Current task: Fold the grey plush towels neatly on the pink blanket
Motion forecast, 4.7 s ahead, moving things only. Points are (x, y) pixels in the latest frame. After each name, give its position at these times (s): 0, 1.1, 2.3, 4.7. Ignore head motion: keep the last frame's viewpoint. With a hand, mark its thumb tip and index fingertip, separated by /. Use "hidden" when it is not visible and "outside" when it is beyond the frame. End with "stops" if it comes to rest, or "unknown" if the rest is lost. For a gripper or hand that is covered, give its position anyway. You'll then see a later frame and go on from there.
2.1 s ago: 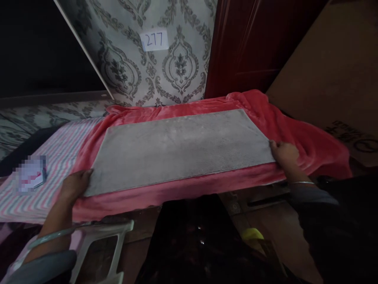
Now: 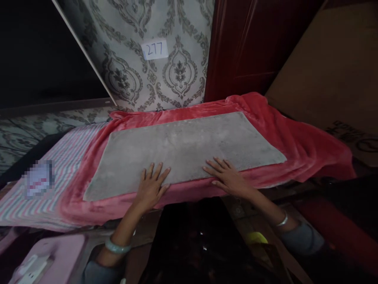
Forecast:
left hand: (167, 184)/(169, 170) (208, 194)/(212, 178) (148, 150)/(143, 141) (115, 138)/(111, 136)
right hand: (211, 180)/(203, 168) (234, 151)/(235, 143) (191, 164)/(189, 154) (235, 121)/(237, 117)

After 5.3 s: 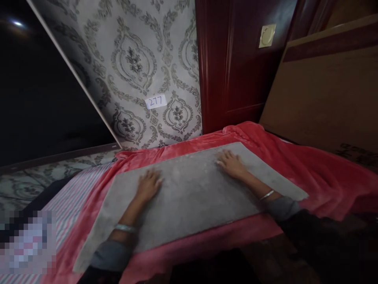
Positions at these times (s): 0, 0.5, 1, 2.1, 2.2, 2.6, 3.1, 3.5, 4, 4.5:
left hand: (159, 181)/(158, 173) (174, 200)/(170, 186) (135, 229)/(127, 217) (197, 210)/(195, 195) (196, 213)/(194, 197) (168, 226)/(160, 210) (142, 216)/(135, 205) (140, 192)/(135, 186) (137, 191)/(130, 186) (138, 189)/(132, 183)
right hand: (218, 162)/(217, 155) (211, 185)/(209, 174) (247, 193)/(247, 181) (200, 202)/(196, 189) (201, 203)/(196, 190) (202, 204)/(198, 191) (202, 205)/(198, 192) (202, 205)/(198, 192) (201, 203)/(197, 190) (203, 209)/(197, 194)

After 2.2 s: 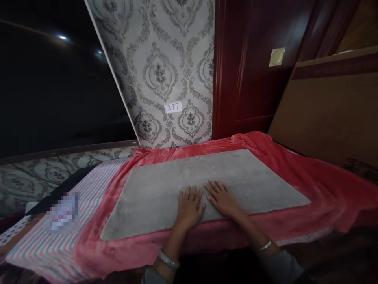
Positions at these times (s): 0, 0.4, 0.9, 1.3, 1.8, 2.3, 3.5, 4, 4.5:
left hand: (204, 205)/(202, 192) (178, 213)/(171, 199) (156, 202)/(150, 193) (155, 182)/(150, 177) (152, 181)/(146, 177) (153, 179)/(148, 175) (192, 167)/(190, 160) unknown
right hand: (208, 197)/(204, 187) (209, 199)/(205, 188) (209, 200)/(205, 189) (209, 201)/(205, 189) (208, 198)/(204, 187) (210, 203)/(205, 190) (203, 164)/(202, 158) (243, 161)/(244, 157) (223, 171)/(222, 164)

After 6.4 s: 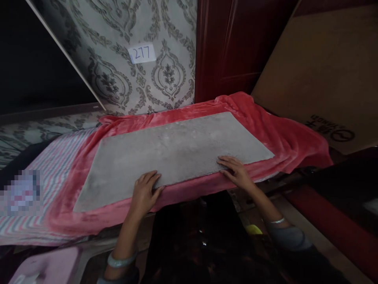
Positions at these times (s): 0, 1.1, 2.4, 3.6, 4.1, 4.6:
left hand: (162, 185)/(161, 175) (151, 188)/(154, 176) (127, 196)/(135, 182) (172, 168)/(169, 156) (169, 174)/(169, 161) (212, 133)/(214, 128)
right hand: (221, 170)/(216, 162) (228, 165)/(219, 156) (238, 163)/(229, 156) (232, 143)/(233, 136) (228, 143)/(231, 134) (215, 147)/(217, 137)

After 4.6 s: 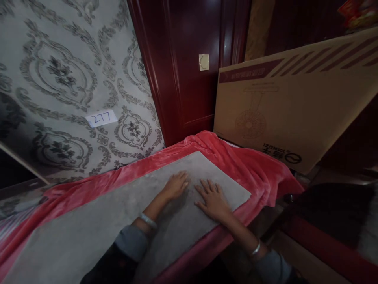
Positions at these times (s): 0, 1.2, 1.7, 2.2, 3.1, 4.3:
left hand: (187, 184)/(189, 176) (188, 175)/(187, 167) (120, 206)/(116, 198) unknown
right hand: (194, 202)/(195, 186) (198, 200)/(197, 187) (199, 200)/(198, 188) (201, 200)/(200, 189) (176, 231)/(172, 214) outside

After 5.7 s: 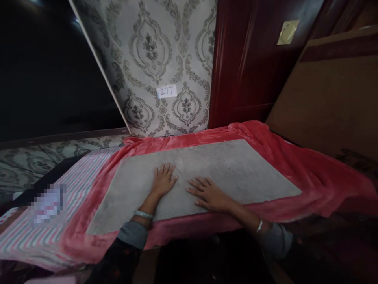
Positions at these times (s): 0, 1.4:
right hand: (194, 205)/(186, 191) (232, 169)/(233, 160)

